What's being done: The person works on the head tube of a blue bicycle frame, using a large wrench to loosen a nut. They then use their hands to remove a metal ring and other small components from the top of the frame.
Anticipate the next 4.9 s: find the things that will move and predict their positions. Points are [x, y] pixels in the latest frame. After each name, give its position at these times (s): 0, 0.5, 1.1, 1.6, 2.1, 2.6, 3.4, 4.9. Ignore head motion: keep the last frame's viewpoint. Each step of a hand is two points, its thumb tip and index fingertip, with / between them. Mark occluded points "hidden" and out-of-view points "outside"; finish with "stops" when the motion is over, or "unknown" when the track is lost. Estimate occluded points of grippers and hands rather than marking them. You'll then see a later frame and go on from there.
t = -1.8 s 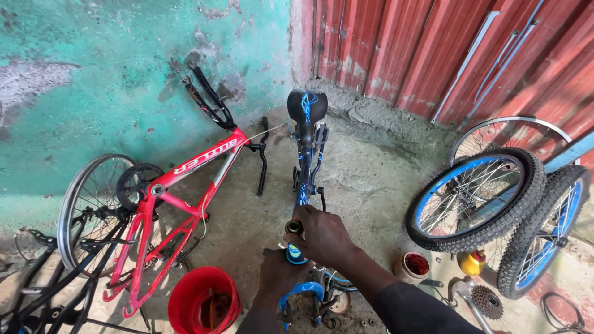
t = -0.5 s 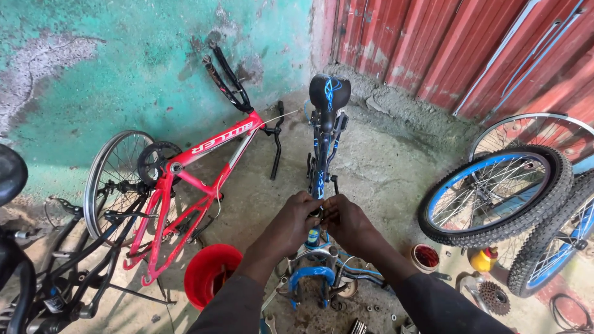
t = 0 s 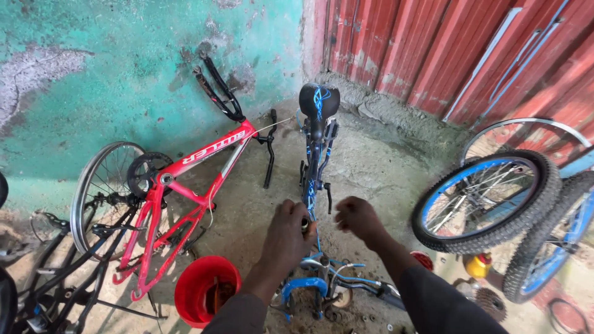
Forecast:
blue bicycle frame with black saddle: [312, 186] [312, 180] [309, 195] [323, 205] [307, 207] [322, 202] [330, 192] [322, 195]
metal headset ring nut: [304, 224] [298, 241] [300, 245] [329, 239] [329, 239] [329, 239] [329, 239] [324, 226]
left hand: [312, 226]/[304, 220] [306, 231]/[308, 233] [304, 217]/[309, 230] [327, 174]/[327, 178] [320, 176]/[321, 176] [329, 178]/[328, 182] [321, 183]/[319, 189] [330, 249]/[315, 238]
right hand: [339, 212]/[336, 213] [333, 216]/[331, 217] [327, 214]/[332, 215] [329, 215]/[331, 216] [331, 216]/[333, 216] [342, 179]/[333, 185] [352, 212]/[333, 219] [316, 235]/[323, 228]

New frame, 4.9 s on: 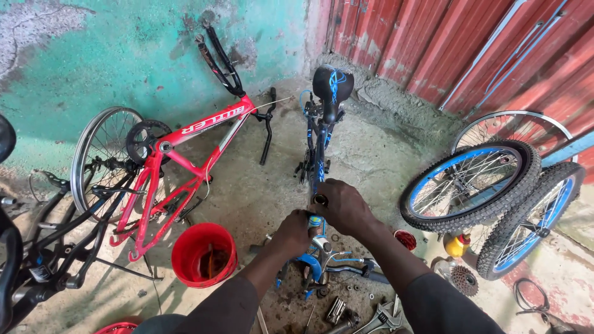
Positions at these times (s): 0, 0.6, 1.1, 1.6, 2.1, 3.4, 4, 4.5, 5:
left hand: [323, 225]/[308, 215] [316, 224]/[302, 218] [315, 224]/[301, 218] [315, 223]/[301, 221] [312, 225]/[301, 220] [302, 228]/[297, 212] [320, 239]/[300, 245] [314, 238]/[305, 241] [322, 244]/[305, 236]
right hand: [312, 207]/[320, 202] [309, 207]/[317, 200] [306, 208]/[319, 200] [302, 208]/[324, 202] [305, 211]/[317, 197] [306, 195]/[307, 191] [288, 198]/[297, 201] [307, 186]/[311, 196] [303, 198]/[307, 210]

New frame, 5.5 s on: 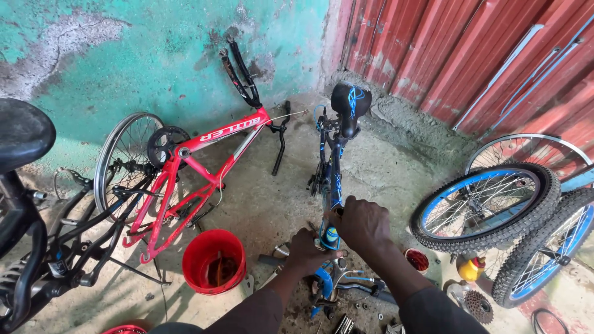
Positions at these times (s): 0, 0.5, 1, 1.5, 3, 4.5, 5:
left hand: [337, 255]/[314, 239] [340, 266]/[324, 250] [343, 263]/[319, 250] [342, 258]/[315, 252] [334, 246]/[315, 247] [331, 249]/[318, 242] [332, 251]/[320, 244]
right hand: [330, 212]/[352, 212] [343, 224]/[330, 209] [325, 214]/[349, 213] [320, 221]/[317, 208] [320, 216]/[332, 201] [333, 217]/[323, 205] [326, 216]/[340, 213]

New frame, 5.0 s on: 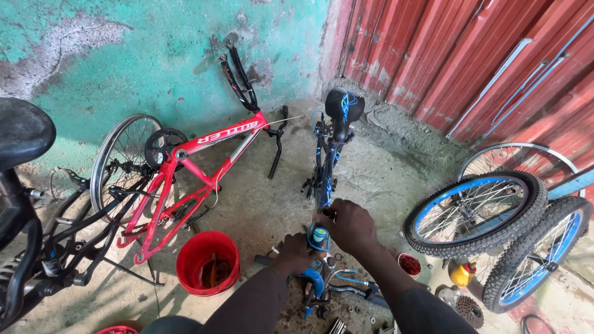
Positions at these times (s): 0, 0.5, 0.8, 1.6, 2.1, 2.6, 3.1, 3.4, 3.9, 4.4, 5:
left hand: [324, 254]/[313, 248] [321, 246]/[301, 230] [317, 212]/[317, 204] [176, 161]/[187, 161] [325, 198]/[331, 192] [322, 206]/[331, 205] [323, 207]/[331, 206] [322, 205]/[329, 205] [303, 194]/[309, 194] [265, 187]/[271, 185] [330, 233]/[313, 216]
right hand: [318, 219]/[332, 217] [322, 224]/[311, 209] [325, 222]/[325, 211] [326, 221]/[333, 217] [325, 219]/[330, 214] [342, 200]/[341, 204] [340, 246]/[340, 249] [333, 192]/[331, 191] [324, 228]/[324, 205] [323, 229]/[322, 208] [327, 223]/[311, 217]

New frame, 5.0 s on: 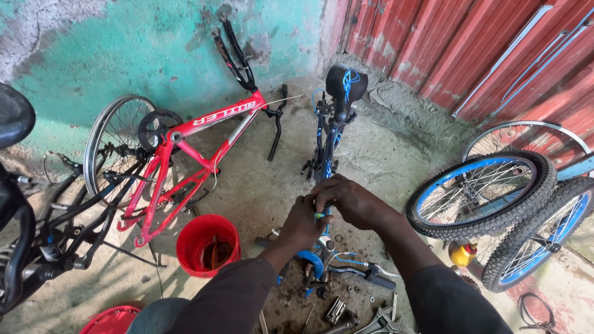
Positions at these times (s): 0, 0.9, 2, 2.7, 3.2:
left hand: [332, 216]/[314, 198] [332, 214]/[320, 202] [330, 208]/[327, 204] [326, 213]/[316, 196] [331, 212]/[316, 196]
right hand: [328, 207]/[312, 200] [324, 207]/[316, 206] [311, 224]/[308, 194] [317, 227]/[311, 191] [333, 217]/[333, 189]

